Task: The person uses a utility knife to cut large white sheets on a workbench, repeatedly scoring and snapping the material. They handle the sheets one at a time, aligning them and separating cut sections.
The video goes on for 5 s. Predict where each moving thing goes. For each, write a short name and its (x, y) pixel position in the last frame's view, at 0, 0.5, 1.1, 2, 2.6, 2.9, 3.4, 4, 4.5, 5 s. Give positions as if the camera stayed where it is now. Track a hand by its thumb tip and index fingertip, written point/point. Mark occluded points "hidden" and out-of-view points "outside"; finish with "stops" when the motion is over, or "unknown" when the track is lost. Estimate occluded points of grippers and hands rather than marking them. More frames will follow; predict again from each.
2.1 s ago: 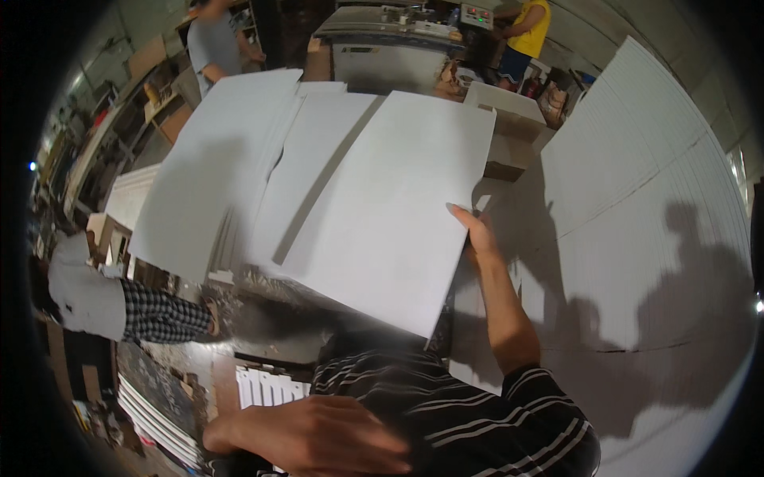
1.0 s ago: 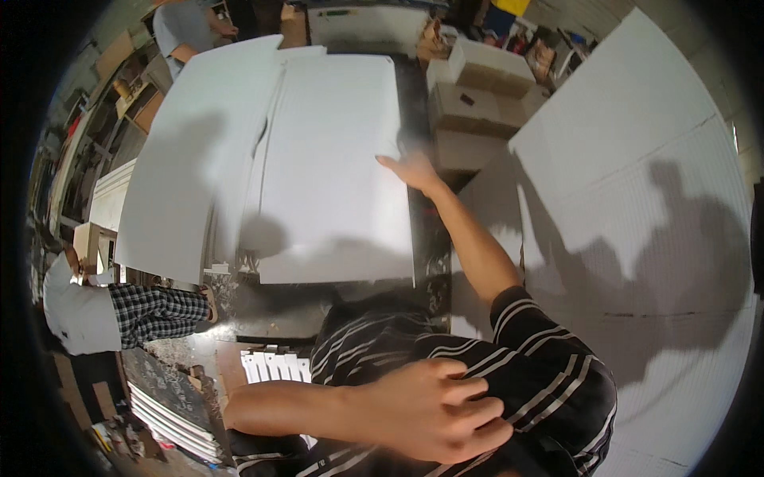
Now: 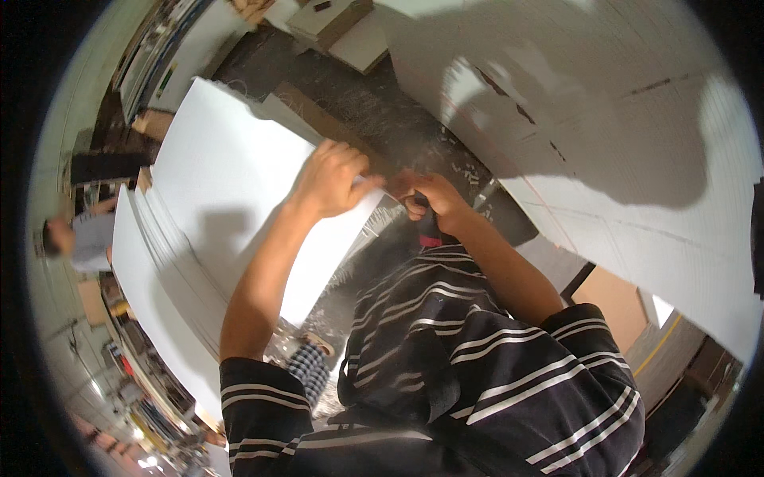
large white panel with a curved notch: (253, 197) (268, 191) (270, 194) (268, 192) stops
red and black utility knife: (427, 219) (400, 219) (404, 221) (377, 202) (374, 199) (373, 202) (386, 212) (371, 203) stops
left hand: (380, 179)/(358, 175) (379, 128)/(361, 140) (374, 123)/(348, 136) (366, 122)/(342, 132) (365, 125)/(341, 133) (365, 125)/(341, 133) (363, 123)/(340, 131) stops
right hand: (404, 172)/(393, 186) (398, 165)/(401, 177) (416, 171)/(395, 182) (368, 209)/(380, 182) (365, 202)/(381, 177) (365, 205)/(380, 181) (381, 215)/(392, 189) (364, 207)/(378, 179) stops

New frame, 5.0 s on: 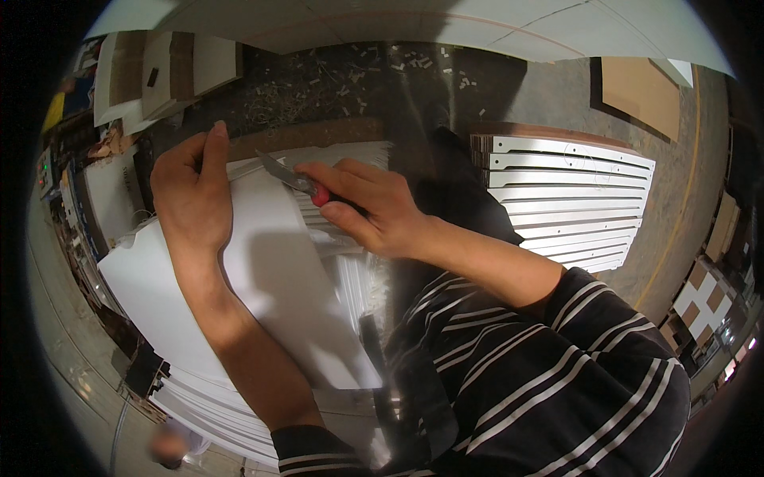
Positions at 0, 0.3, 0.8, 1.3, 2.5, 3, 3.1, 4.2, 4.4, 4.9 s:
large white panel with a curved notch: (227, 284) (227, 283) (227, 293) (244, 293) (260, 274) (258, 275) (257, 274) (223, 305) (230, 297) (215, 307)
red and black utility knife: (327, 196) (330, 196) (408, 164) (426, 207) (366, 180) (293, 180) (278, 183) (171, 200) (165, 205) (153, 214)
left hand: (218, 125)/(212, 165) (218, 124)/(211, 165) (226, 131)/(221, 166) (109, 239)/(101, 249) (129, 254)/(122, 264) (129, 255)/(124, 264) (130, 255)/(124, 263) (121, 297)/(120, 292) (128, 290)/(130, 281) (121, 305)/(119, 299)
right hand: (323, 209)/(303, 164) (324, 209)/(307, 168) (396, 163)/(377, 129) (447, 216)/(399, 205) (380, 183)/(319, 178) (322, 169)/(264, 182) (312, 164)/(248, 184) (180, 204)/(164, 207) (171, 208)/(159, 211) (160, 219)/(151, 218)

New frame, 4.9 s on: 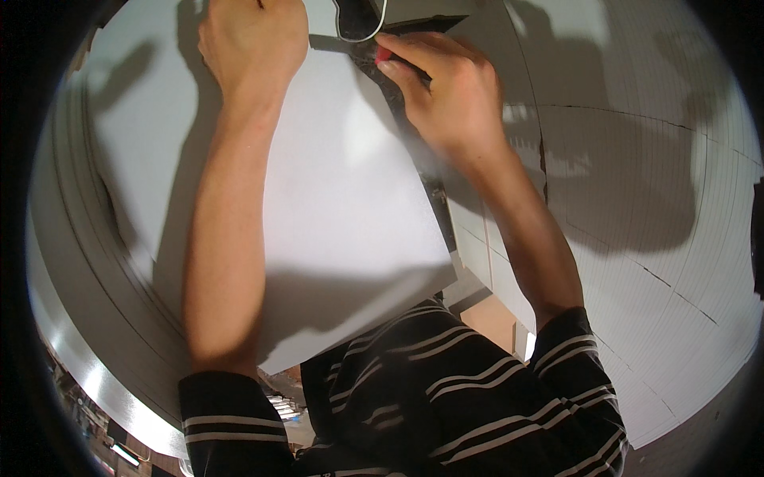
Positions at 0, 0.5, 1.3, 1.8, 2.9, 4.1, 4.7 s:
large white panel with a curved notch: (265, 153) (254, 143) (247, 132) (236, 124) (209, 100) (250, 170) (268, 158)
red and black utility knife: (392, 57) (377, 41) (374, 35) outside outside (415, 90) (411, 84)
left hand: outside outside outside outside (333, 24)/outside (297, 47)/outside (332, 67)/outside
right hand: (385, 67)/(384, 49) (373, 46)/(373, 28) (373, 42)/(372, 23) outside outside (409, 99)/(392, 59) (406, 94)/(395, 61)

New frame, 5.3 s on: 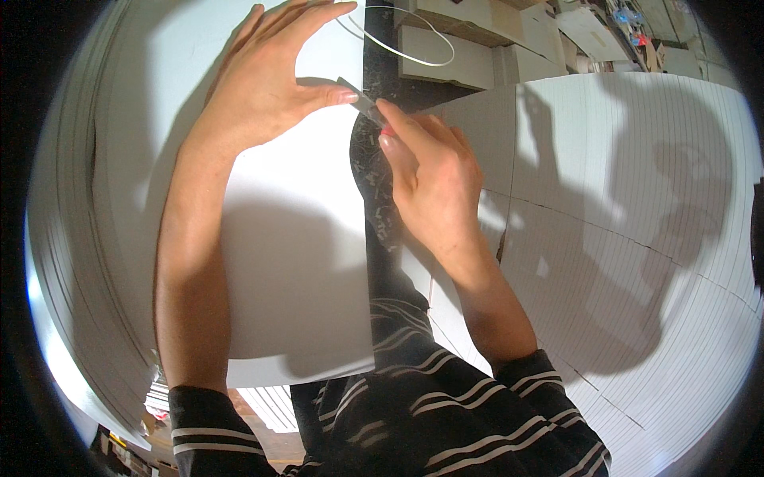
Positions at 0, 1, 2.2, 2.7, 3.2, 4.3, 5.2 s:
large white panel with a curved notch: (241, 161) (244, 159) (244, 157) (240, 152) (235, 144) (270, 108) (262, 100)
red and black utility knife: (392, 134) (398, 33) outside outside outside (433, 53) outside
left hand: (333, 90)/(351, 9) (358, 124)/(341, 32) (302, 24)/outside (305, 24)/outside (302, 23)/outside (249, 17)/(244, 2) (247, 14)/(252, 6)
right hand: (384, 143)/(383, 110) (362, 29)/(366, 27) outside outside outside (421, 50)/(411, 51) outside

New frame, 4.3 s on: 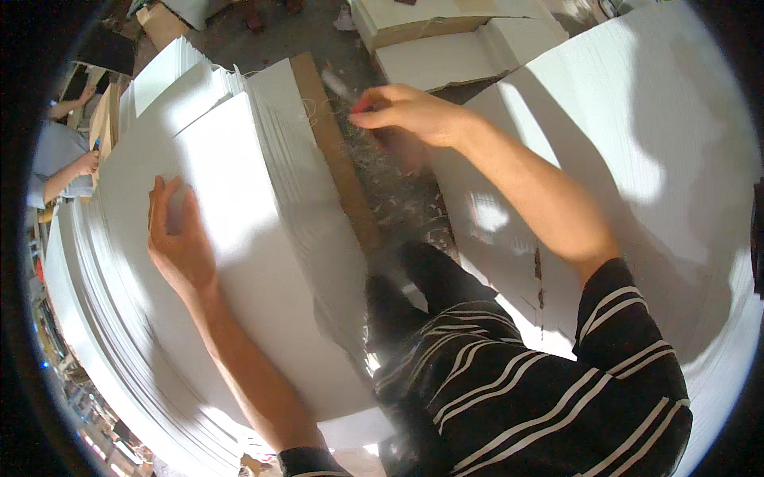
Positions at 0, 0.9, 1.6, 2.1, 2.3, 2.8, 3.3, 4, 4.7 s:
large white panel with a curved notch: (245, 250) (233, 251) (229, 266) (229, 265) (225, 261) (228, 265) (231, 259) (242, 282) (250, 293)
red and black utility knife: (368, 113) (280, 92) (304, 98) (392, 291) (318, 141) (288, 119) (365, 291) (385, 304) (354, 267)
left hand: (184, 194)/(175, 178) (181, 195)/(182, 180) (184, 187)/(179, 177) (181, 194)/(183, 181) (180, 191)/(180, 180) (182, 192)/(181, 177) (180, 180)/(175, 168) (177, 162)/(168, 161) (173, 155)/(172, 158)
right hand: (348, 124)/(348, 120) (261, 94)/(244, 84) (274, 100)/(241, 92) (347, 334)/(315, 332) (308, 144)/(288, 129) (263, 122)/(243, 111) (332, 308)/(301, 300) (349, 331)/(320, 335) (340, 268)/(313, 255)

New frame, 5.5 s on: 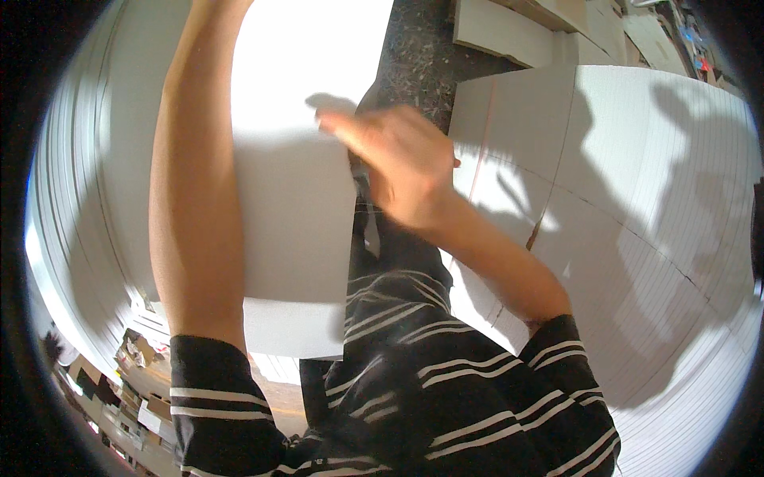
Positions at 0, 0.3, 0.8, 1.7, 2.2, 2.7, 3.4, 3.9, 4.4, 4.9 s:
large white panel with a curved notch: (245, 119) (244, 123) (239, 139) (252, 136) (243, 138) (236, 135) (186, 142) outside hidden (253, 53)
red and black utility knife: (394, 145) (404, 129) (409, 148) (425, 312) (396, 212) (402, 336) (407, 241) (435, 94) (401, 247) (399, 286)
left hand: outside outside outside outside outside (351, 15)/outside (254, 281)/(267, 278) unknown
right hand: (358, 146)/(324, 120) (379, 123)/(335, 106) (377, 142)/(338, 126) (398, 308)/(375, 300) (374, 204)/(338, 194) (369, 346)/(352, 345) (391, 249)/(389, 239) (390, 105)/(421, 59) (398, 240)/(375, 239) (363, 275)/(363, 269)

